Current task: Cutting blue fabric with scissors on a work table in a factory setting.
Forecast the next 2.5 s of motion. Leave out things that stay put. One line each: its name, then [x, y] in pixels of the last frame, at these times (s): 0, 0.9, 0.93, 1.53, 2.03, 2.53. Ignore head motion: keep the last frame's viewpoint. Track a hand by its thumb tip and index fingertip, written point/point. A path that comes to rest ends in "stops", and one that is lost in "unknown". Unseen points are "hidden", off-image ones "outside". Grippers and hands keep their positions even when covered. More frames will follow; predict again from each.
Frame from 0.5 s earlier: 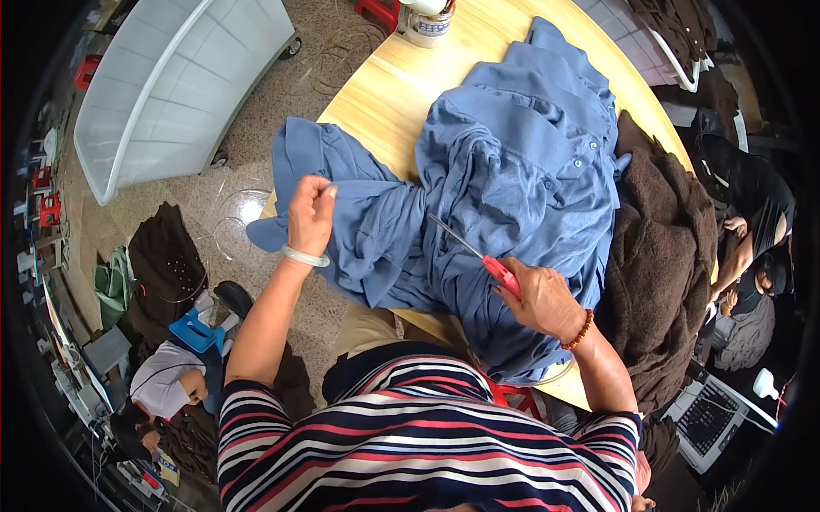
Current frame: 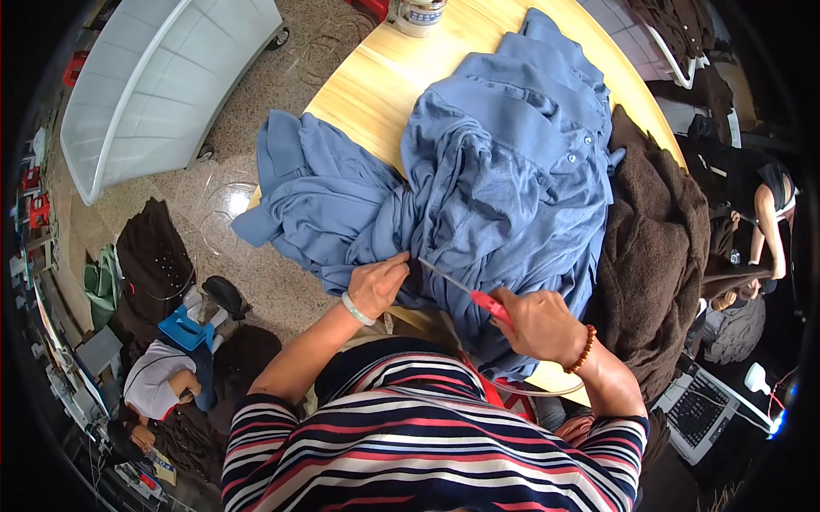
red air blow gun: [491, 306] [453, 319] [448, 320] [529, 138] [564, 143] [517, 233]
blue garment: [442, 218] [442, 218] [441, 217] [472, 211] stops
left hand: [405, 273]/[404, 268] [360, 274]/[347, 241] [356, 273]/[344, 241] [451, 50]/[441, 31] [374, 179]/[382, 156] [315, 243]/[304, 248]
right hand: [498, 318]/[503, 297] [465, 328]/[469, 311] [462, 328]/[465, 311] [505, 142]/[513, 144] [542, 150]/[547, 138] [511, 247]/[511, 216]

